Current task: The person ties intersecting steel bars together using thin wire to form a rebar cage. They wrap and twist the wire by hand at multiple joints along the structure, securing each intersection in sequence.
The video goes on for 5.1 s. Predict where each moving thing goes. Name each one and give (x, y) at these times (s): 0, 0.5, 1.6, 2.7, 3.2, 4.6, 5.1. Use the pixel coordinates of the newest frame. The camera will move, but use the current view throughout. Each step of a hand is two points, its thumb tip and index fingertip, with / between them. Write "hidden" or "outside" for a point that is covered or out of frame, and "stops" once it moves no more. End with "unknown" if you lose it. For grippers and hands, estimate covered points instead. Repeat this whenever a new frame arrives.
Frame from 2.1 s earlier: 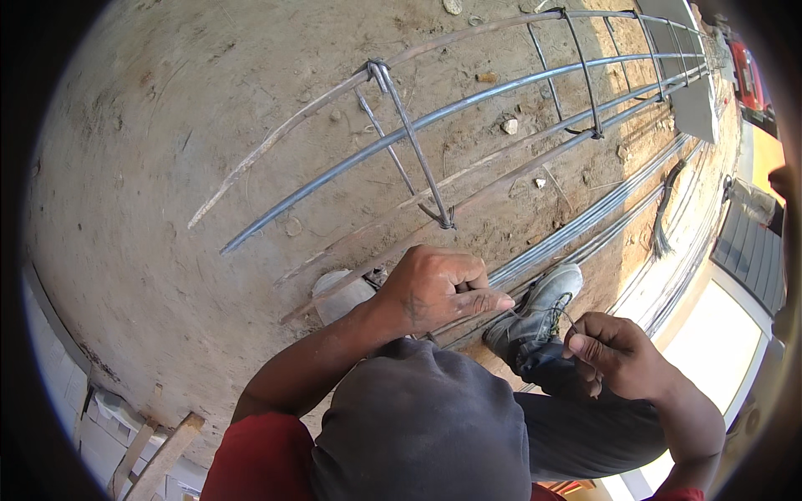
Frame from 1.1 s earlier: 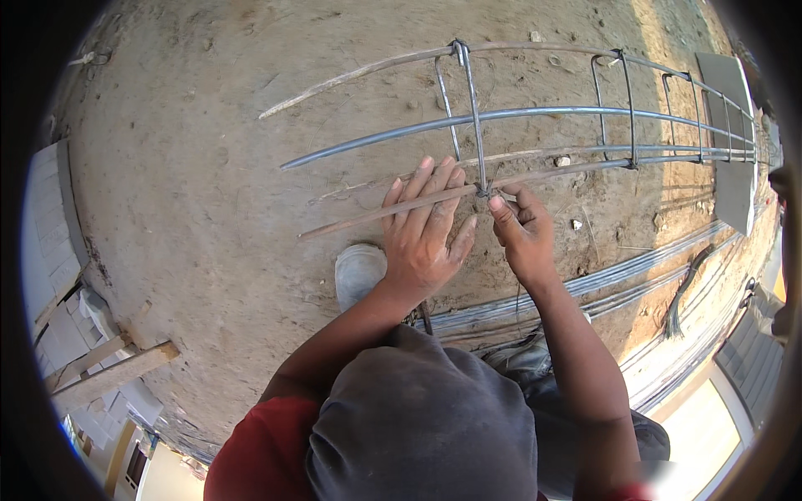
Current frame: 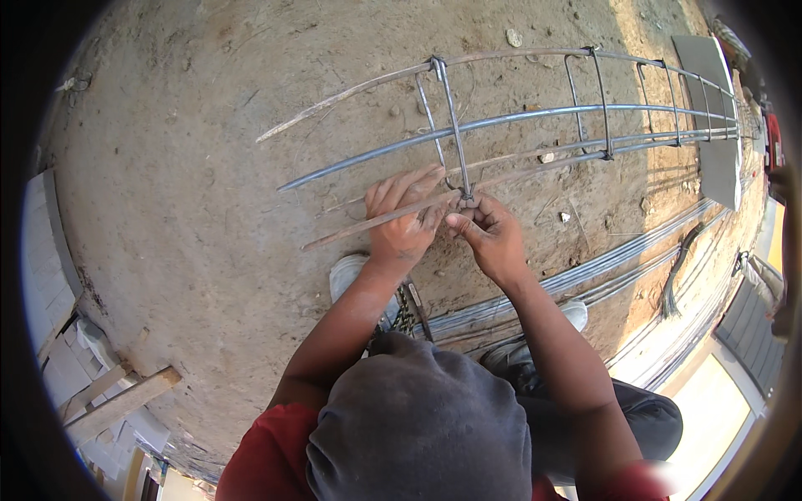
thin tie wire: (456, 210) (463, 194) (461, 189) (486, 199) (475, 198) (470, 184) (467, 178)
right hand: (452, 217)/(455, 204) (478, 192)/(467, 195) (469, 191)/(458, 187) (499, 200)/(503, 202) (484, 206)/(486, 193) (486, 192)/(467, 168) (481, 187)/(463, 167)

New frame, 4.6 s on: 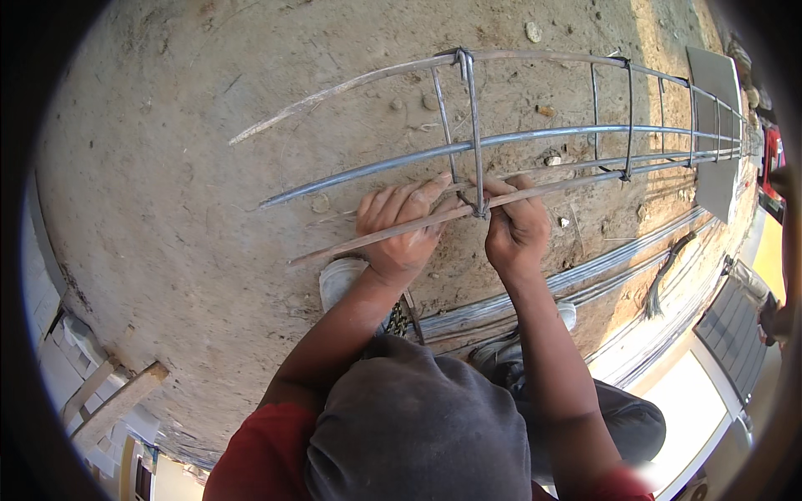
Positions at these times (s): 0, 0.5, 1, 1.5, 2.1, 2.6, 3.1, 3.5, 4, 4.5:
thin tie wire: (476, 192) (473, 185) (481, 178) (482, 176) (482, 177) (485, 176) (482, 183) (490, 192) (479, 218) (477, 217)
left hand: (460, 205)/(443, 174) (454, 199)/(445, 166) (448, 199)/(445, 165) (447, 201)/(444, 170) (450, 206)/(441, 180) (430, 207)/(441, 181) (442, 208)/(439, 183) (447, 205)/(441, 186) (444, 215)/(445, 192) (436, 225)/(445, 192)
right hand: (491, 201)/(475, 176) (487, 195)/(470, 173) (490, 186)/(495, 174) (497, 179)/(505, 168) (490, 164)/(501, 158) (483, 164)/(495, 160) (481, 177)/(494, 167) (498, 191)/(500, 174) (484, 215)/(493, 207) (489, 211)/(491, 210)

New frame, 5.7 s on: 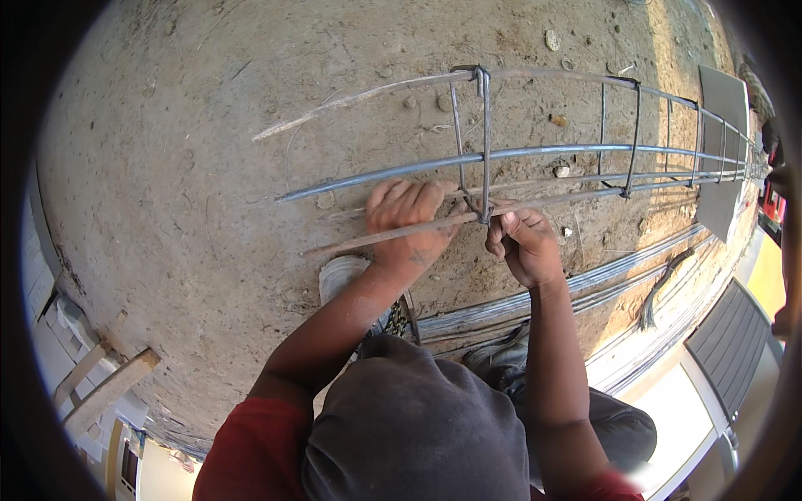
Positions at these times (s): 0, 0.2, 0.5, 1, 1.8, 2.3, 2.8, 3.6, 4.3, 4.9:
thin tie wire: (484, 208) (479, 203) (482, 192) (487, 198) (463, 192) (470, 201) (473, 203) stops
steel rebar cage: (561, 150) (559, 149) (553, 142) (558, 149) (505, 111) (452, 120) (449, 120) (452, 126) (457, 137) (460, 143)
left hand: (457, 213)/(448, 189) (455, 214)/(447, 188) (450, 202)/(445, 182) (457, 214)/(448, 189) (446, 208)/(421, 179) (441, 197)/(426, 179) (434, 196)/(422, 168) (447, 200)/(422, 178) (445, 211)/(428, 189) (445, 209)/(431, 187)
right hand: (503, 210)/(487, 214) (494, 205)/(482, 198) (497, 197)/(491, 195) (506, 186)/(500, 206) (485, 183)/(475, 196) (485, 208)/(473, 193) (493, 209)/(481, 187) (488, 212)/(480, 202) (488, 227)/(483, 207) (489, 228)/(477, 204)

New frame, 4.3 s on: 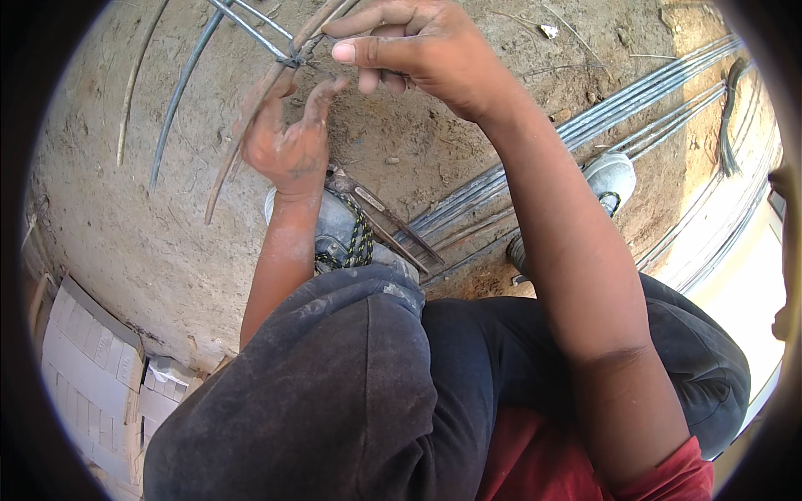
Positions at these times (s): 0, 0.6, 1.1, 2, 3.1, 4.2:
thin tie wire: (313, 48) (313, 41) (313, 40) (321, 30) (364, 46) (376, 57)
steel rebar cage: (276, 8) (273, 10) (270, 10) (278, 12) outside outside
left hand: (333, 80)/(293, 72) (313, 77)/(289, 68) (288, 75)/(279, 71) (304, 76)/(289, 67) (352, 78)/(298, 67) (352, 85)/(306, 67)
right hand: (340, 58)/(337, 43) (346, 58)/(332, 45) (350, 60)/(329, 46) (354, 31)/(353, 37) (382, 37)/(389, 42) (395, 40)/(387, 45)

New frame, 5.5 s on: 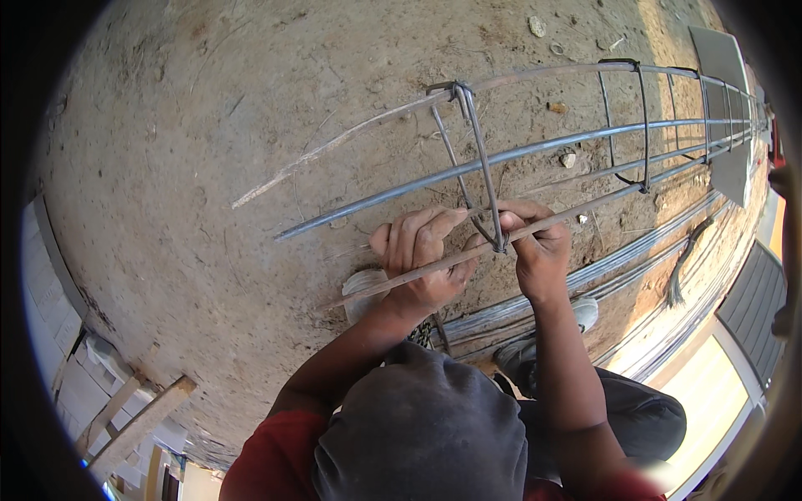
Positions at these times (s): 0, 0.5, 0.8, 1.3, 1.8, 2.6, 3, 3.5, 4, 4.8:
thin tie wire: (491, 214) (498, 206) (503, 205) (504, 206) (507, 200) (500, 199) (490, 193) (487, 190) (492, 184) (473, 204)
steel rebar cage: (569, 142) (569, 143) (566, 141) (565, 139) (565, 136) (566, 135) (560, 137) (561, 139) (560, 139) (614, 128)
left hand: (485, 246)/(453, 210) (472, 244)/(452, 212) (467, 245)/(453, 214) (465, 241)/(454, 223) (457, 240)/(452, 223) (444, 248)/(444, 240) (453, 206)/(453, 190) (457, 208)/(453, 180) (452, 207)/(455, 182) (433, 209)/(435, 191)
right hand: (500, 216)/(496, 206) (511, 205)/(505, 195) (522, 203)/(517, 192) (527, 201)/(522, 192) (530, 197)/(526, 191) (515, 186)/(518, 183) (504, 187)/(505, 185) (499, 189)/(505, 183) (505, 184)/(508, 176) (485, 214)/(480, 193)

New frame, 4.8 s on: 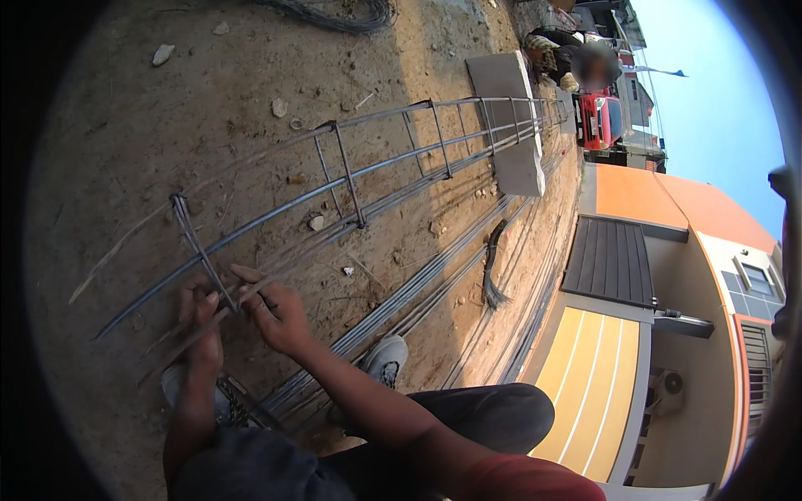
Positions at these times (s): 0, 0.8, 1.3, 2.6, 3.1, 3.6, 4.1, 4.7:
steel rebar cage: (345, 182) (338, 182) (333, 184) (295, 206) (291, 207) (292, 205) (290, 208) (292, 212)
left hand: (208, 298)/(209, 281) (204, 296)/(212, 271) (208, 294)/(214, 267) (221, 290)/(224, 279) (221, 292)/(224, 286) (218, 286)/(225, 279) (218, 285)/(227, 293) (219, 286)/(228, 299)
right hand: (244, 292)/(238, 274) (242, 299)/(237, 298) (238, 301)/(225, 285) (255, 293)/(241, 271) (254, 291)/(241, 272) (246, 273)/(242, 270) (259, 281)/(260, 264) (261, 290)/(254, 274)

